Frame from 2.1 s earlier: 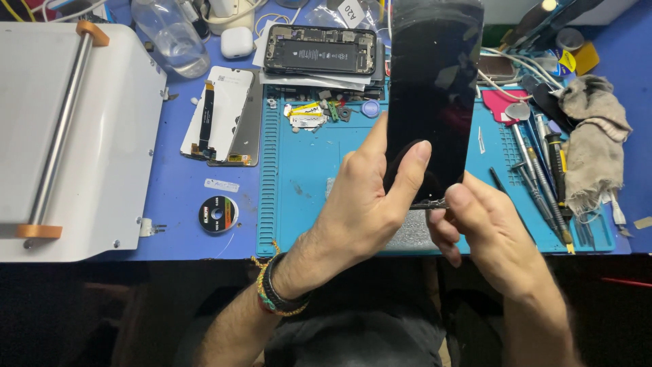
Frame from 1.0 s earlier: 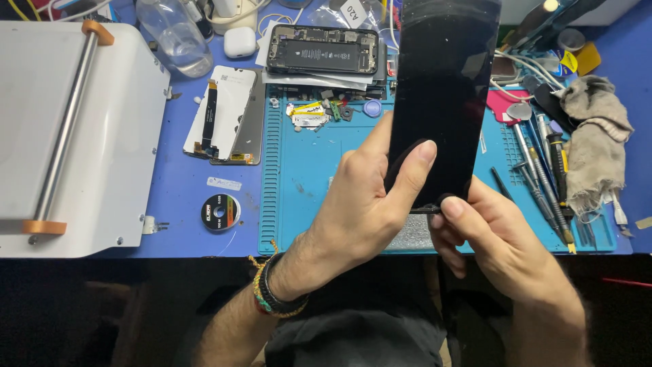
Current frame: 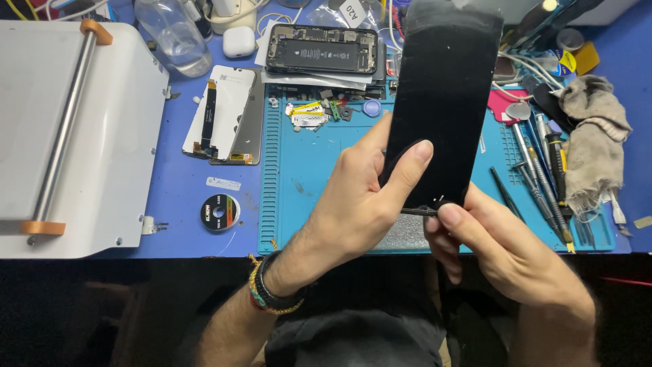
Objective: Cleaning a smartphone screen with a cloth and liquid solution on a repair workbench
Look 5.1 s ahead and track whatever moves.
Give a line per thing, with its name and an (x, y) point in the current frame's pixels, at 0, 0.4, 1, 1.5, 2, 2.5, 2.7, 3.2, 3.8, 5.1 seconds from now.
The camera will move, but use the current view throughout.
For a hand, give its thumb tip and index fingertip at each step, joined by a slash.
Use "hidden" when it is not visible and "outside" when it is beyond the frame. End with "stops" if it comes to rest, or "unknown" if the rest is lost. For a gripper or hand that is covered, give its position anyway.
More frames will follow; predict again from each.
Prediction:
black smartphone screen panel: (440, 108) (437, 106) (444, 111) (443, 106) (448, 114) (434, 102) (441, 106) (449, 109) (448, 114) (467, 119)
left hand: (428, 145)/(440, 121) (428, 149)/(432, 129) (430, 157)/(433, 142) (429, 150)/(440, 133) (429, 153)/(439, 143) (424, 142)/(428, 121) (430, 150)/(434, 132) (435, 155)/(435, 145) (433, 158)/(442, 137) (442, 165)/(437, 156)
right hand: (444, 208)/(433, 231) (445, 194)/(461, 227) (450, 211)/(437, 220) (452, 207)/(440, 230) (457, 211)/(434, 236) (453, 210)/(445, 232) (459, 201)/(470, 244) (463, 202)/(455, 240) (450, 215)/(442, 236) (479, 226)/(458, 250)

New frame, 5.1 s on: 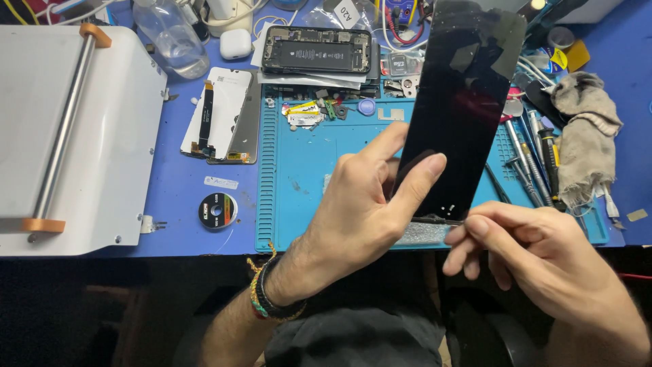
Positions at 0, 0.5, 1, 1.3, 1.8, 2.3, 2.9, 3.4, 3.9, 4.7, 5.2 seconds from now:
black smartphone screen panel: (457, 114) (426, 103) (453, 106) (447, 101) (436, 104) (470, 119) (436, 107) (439, 106) (460, 109) (458, 130) (404, 85)
left hand: (431, 157)/(427, 149) (414, 138)/(424, 113) (441, 148)/(452, 114) (445, 160)/(434, 152) (426, 145)/(432, 110) (460, 158)/(468, 130) (433, 150)/(432, 137) (431, 144)/(437, 113) (451, 148)/(457, 116) (450, 165)/(428, 173) (398, 119)/(404, 102)
right hand: (473, 220)/(452, 245) (567, 314)/(591, 337) (606, 308)/(567, 286) (442, 204)/(467, 200) (589, 290)/(568, 290) (559, 281)/(555, 252) (468, 201)/(460, 230) (573, 294)/(544, 284) (641, 340)/(602, 290) (476, 215)/(481, 247) (520, 194)/(504, 205)

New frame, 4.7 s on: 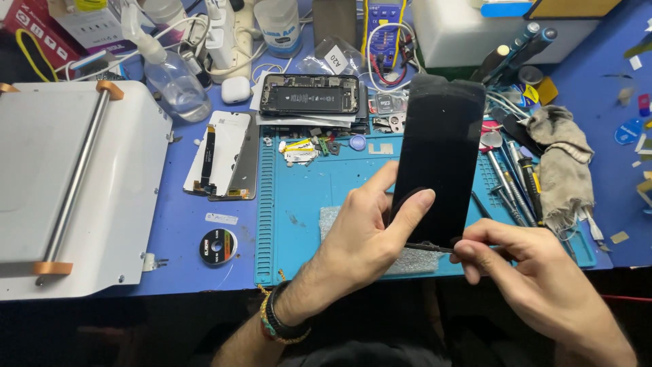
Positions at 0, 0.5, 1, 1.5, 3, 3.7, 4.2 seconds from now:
black smartphone screen panel: (436, 163) (383, 127) (405, 137) (434, 149) (461, 147) (442, 139) (435, 144)
left hand: (428, 197)/(410, 203) (378, 157)/(384, 141) (400, 170)/(406, 143) (430, 183)/(434, 148) (429, 182)/(424, 196) (426, 225)/(426, 169) (431, 228)/(427, 182)
right hand: (461, 241)/(468, 272) (499, 220)/(485, 230) (482, 272)/(473, 269) (565, 259)/(543, 239) (485, 205)/(490, 226) (472, 192)/(474, 208) (463, 190)/(469, 208)

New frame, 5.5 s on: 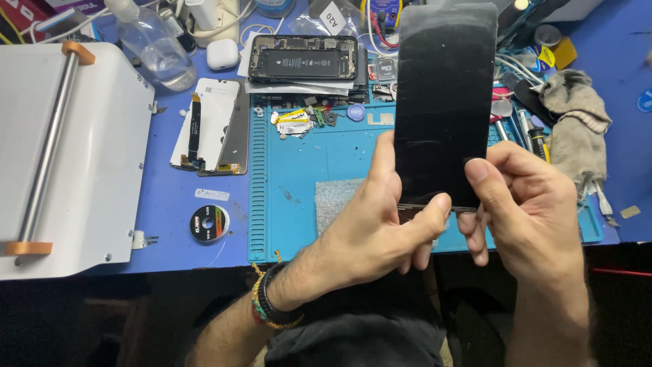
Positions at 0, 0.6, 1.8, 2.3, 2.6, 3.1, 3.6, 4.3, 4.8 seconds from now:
black smartphone screen panel: (443, 109) (449, 115) (446, 113) (448, 111) (451, 109) (455, 114) (457, 112) (453, 109) (515, 112)
left hand: (453, 202)/(432, 143) (441, 213)/(425, 147) (435, 215)/(432, 139) (438, 213)/(439, 163) (455, 215)/(439, 163) (461, 219)/(441, 169) (457, 220)/(440, 149) (467, 220)/(432, 164) (421, 307)/(438, 297)
right hand: (470, 162)/(475, 182) (470, 172)/(476, 189) (475, 171)/(477, 184) (480, 171)/(489, 179) (481, 172)/(487, 177) (480, 176)/(488, 189) (484, 178)/(493, 191) (478, 183)/(487, 203) (549, 168)/(549, 189)

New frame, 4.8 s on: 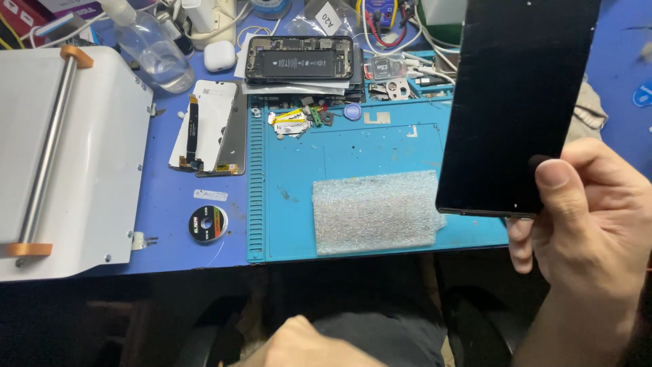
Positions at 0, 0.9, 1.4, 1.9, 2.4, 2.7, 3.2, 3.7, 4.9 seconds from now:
black smartphone screen panel: (512, 105) (337, 174) (360, 196) (437, 263) (435, 248) (424, 224) (387, 232) (375, 202) (389, 216)
left hand: (421, 302)/(438, 293) (352, 174)/(355, 243) (382, 199)/(365, 240) (449, 256)/(433, 280) (291, 168)/(366, 204) (400, 247)/(382, 262) (383, 209)/(368, 213) (382, 194)/(363, 190) (367, 189)/(364, 190)
right hand: (547, 160)/(548, 181) (416, 236)/(413, 186) (541, 243)/(530, 234) (507, 295)/(489, 273) (481, 276)/(478, 281) (466, 259)/(466, 266) (471, 193)/(460, 191) (436, 195)/(435, 199) (455, 197)/(466, 199)

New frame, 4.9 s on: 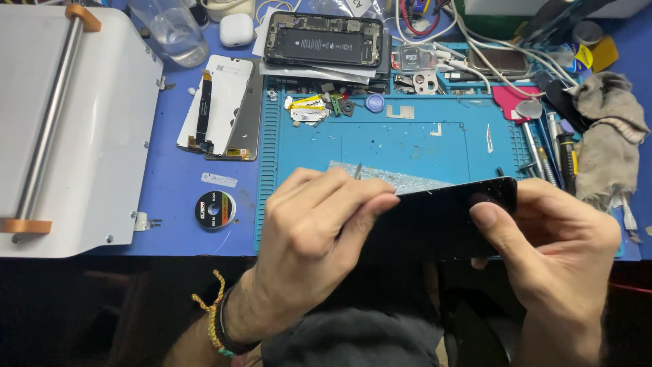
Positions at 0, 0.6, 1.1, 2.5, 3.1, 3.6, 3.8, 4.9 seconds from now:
black smartphone screen panel: (407, 224) (481, 315) (389, 295) (391, 221) (371, 214) (379, 229) (319, 191) (399, 236)
left hand: (392, 199)/(388, 198) (344, 296)/(350, 306) (385, 268)/(382, 244) (388, 195)/(360, 177) (361, 189)/(327, 167) (383, 214)/(343, 196) (294, 156)/(246, 121) (411, 222)/(393, 192)
right hand: (476, 208)/(488, 211) (521, 262)/(512, 258) (374, 226)/(398, 230) (433, 184)/(444, 205) (417, 202)/(422, 223) (429, 182)/(430, 207) (416, 233)/(418, 253) (459, 187)/(463, 214)

